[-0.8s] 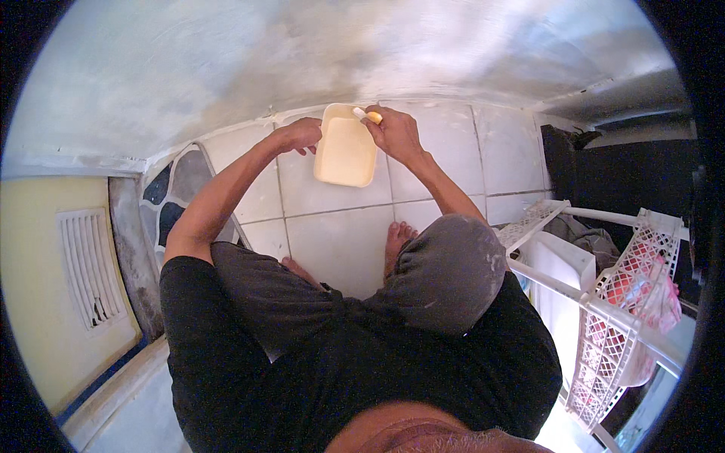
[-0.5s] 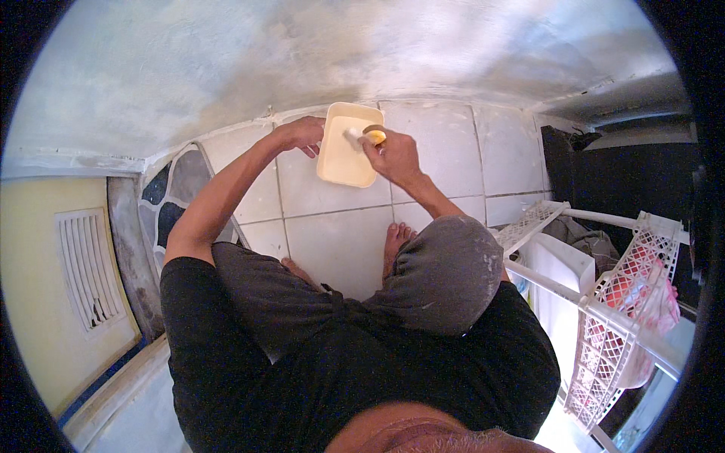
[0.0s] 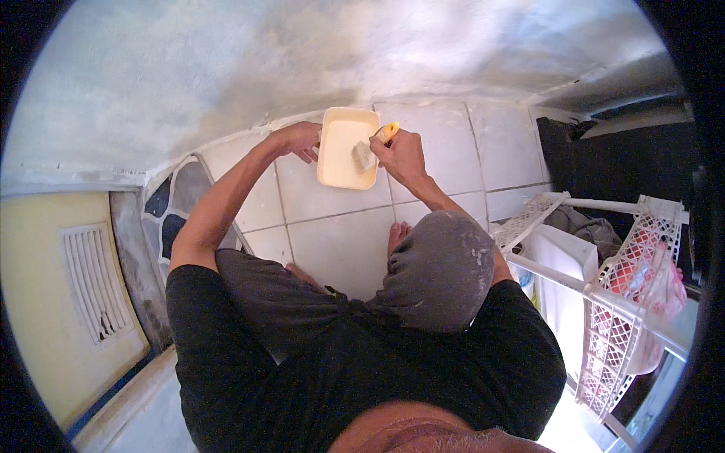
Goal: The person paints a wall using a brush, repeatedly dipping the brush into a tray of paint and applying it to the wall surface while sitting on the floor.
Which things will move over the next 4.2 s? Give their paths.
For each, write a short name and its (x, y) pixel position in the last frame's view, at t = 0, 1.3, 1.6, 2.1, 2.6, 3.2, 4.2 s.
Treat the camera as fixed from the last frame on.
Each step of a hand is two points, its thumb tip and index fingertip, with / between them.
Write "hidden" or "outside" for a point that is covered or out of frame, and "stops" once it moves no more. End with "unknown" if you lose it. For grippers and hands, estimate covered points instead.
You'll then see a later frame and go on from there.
paintbrush with yellow handle: (375, 144) (603, 88) (589, 94) (561, 77) (580, 75) (618, 98) (345, 134)
left hand: (329, 137)/(334, 136) (192, 177)/(199, 176) (204, 193)/(214, 188) (224, 192)/(231, 188) (224, 190)/(233, 186) (228, 181)/(235, 180) (261, 165)/(251, 171)
right hand: (372, 141)/(380, 149) (600, 91)/(603, 90) (587, 95)/(591, 95) (563, 88)/(566, 81) (576, 79)/(581, 77) (610, 94)/(614, 94) (350, 138)/(345, 129)

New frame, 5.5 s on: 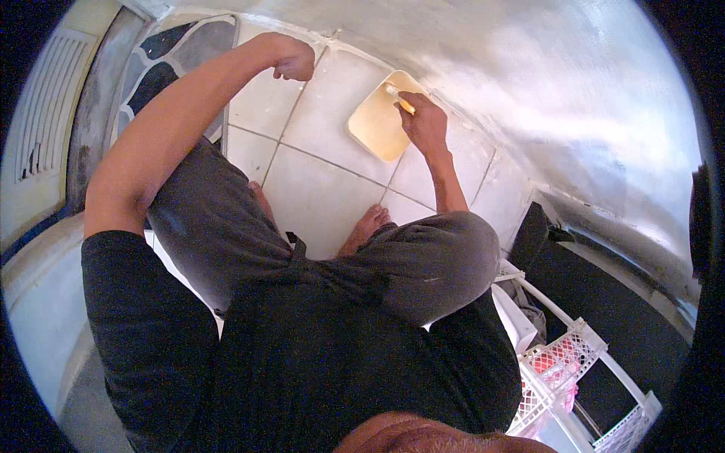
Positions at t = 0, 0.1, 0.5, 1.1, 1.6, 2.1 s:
paintbrush with yellow handle: (399, 99) (394, 102) (403, 115) (404, 106) (412, 107) (418, 103)
right hand: (400, 106)/(403, 95) (395, 110)/(398, 100) (404, 120)/(407, 112) (403, 111)/(410, 107) (418, 101)/(413, 107) (415, 110)/(421, 103)

